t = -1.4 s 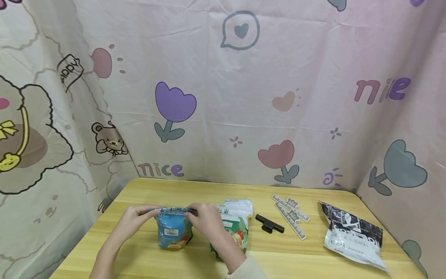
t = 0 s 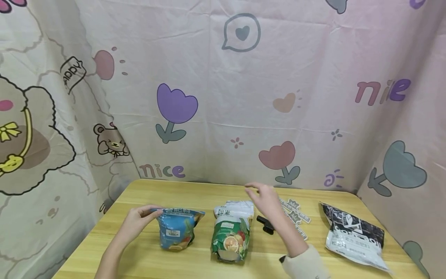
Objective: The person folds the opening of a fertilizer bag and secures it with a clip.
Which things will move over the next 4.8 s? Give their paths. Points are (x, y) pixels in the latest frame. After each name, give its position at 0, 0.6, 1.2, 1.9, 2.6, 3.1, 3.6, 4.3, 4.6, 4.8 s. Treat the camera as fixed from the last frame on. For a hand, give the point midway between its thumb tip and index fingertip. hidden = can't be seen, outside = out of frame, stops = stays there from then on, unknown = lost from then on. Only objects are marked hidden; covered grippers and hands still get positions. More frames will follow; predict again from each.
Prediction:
white crown clip: (295, 223) (295, 223) (291, 221) (283, 211) (243, 183) (211, 185) (193, 195) (174, 203) (171, 208) (170, 209)
right hand: (241, 190) (289, 210) (291, 214) (283, 211) (246, 185) (214, 191) (196, 199) (171, 204) (170, 211) (170, 209)

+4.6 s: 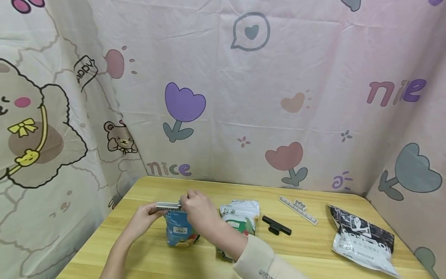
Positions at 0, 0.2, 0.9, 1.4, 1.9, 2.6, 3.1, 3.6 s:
blue fertilizer bag: (180, 227) (181, 227) (180, 227) (184, 228) (182, 228) (183, 221) (184, 214) (182, 220)
white crown clip: (178, 205) (177, 206) (178, 206) (185, 207) (184, 207) (186, 196) (187, 189) (187, 196)
left hand: (162, 212) (163, 211) (162, 210) (164, 211) (168, 221) (167, 217) (168, 215) (171, 220)
right hand: (178, 208) (178, 206) (176, 208) (200, 205) (189, 222) (190, 215) (187, 220) (183, 223)

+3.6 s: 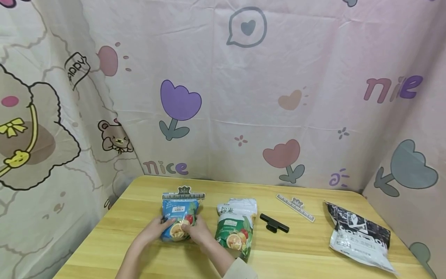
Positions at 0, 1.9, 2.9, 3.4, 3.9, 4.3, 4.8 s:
green and white fertilizer bag: (236, 229) (236, 229) (238, 228) (238, 229) (244, 228) (244, 227) (247, 221)
left hand: (168, 220) (160, 210) (217, 225) (221, 226) (225, 225) (227, 227) (228, 218)
right hand: (180, 223) (182, 215) (254, 220) (247, 223) (252, 221) (255, 219) (258, 213)

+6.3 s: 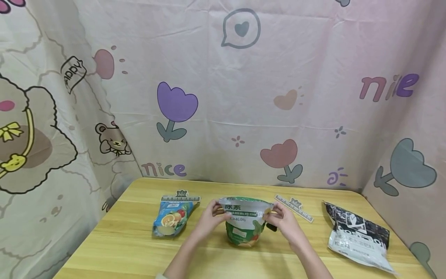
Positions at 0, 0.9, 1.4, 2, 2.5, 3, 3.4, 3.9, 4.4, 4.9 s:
left hand: (224, 209) (225, 202) (223, 204) (233, 205) (234, 206) (238, 208) stops
right hand: (261, 214) (263, 206) (274, 198) (254, 205) (253, 209) (249, 210) stops

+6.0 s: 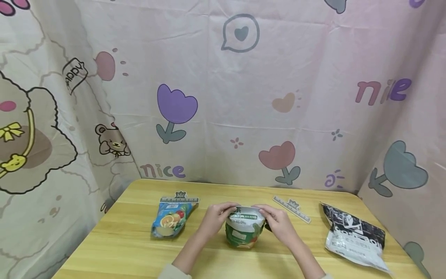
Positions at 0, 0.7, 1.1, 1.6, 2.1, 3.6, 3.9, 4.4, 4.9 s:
left hand: (234, 209) (235, 214) (240, 216) (239, 214) (242, 217) (241, 212) (240, 209) stops
right hand: (251, 211) (247, 214) (245, 217) (246, 215) (244, 217) (246, 213) (246, 212) (249, 210) (250, 209)

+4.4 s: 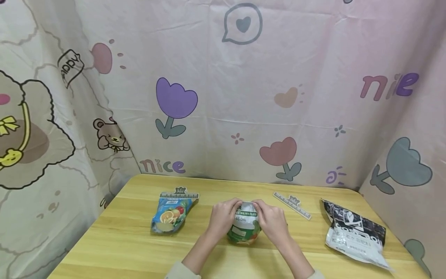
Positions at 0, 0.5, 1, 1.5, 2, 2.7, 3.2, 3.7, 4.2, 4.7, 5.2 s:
black bag clip: hidden hidden hidden hidden hidden hidden (271, 222) (271, 222) (271, 219) (274, 213) (275, 212)
left hand: (239, 205) (238, 207) (239, 213) (240, 211) (230, 210) (238, 209) (236, 208) (231, 209) stops
right hand: (249, 207) (251, 206) (245, 213) (244, 212) (251, 213) (249, 209) (252, 209) (266, 200) (268, 222) (271, 210) (272, 212)

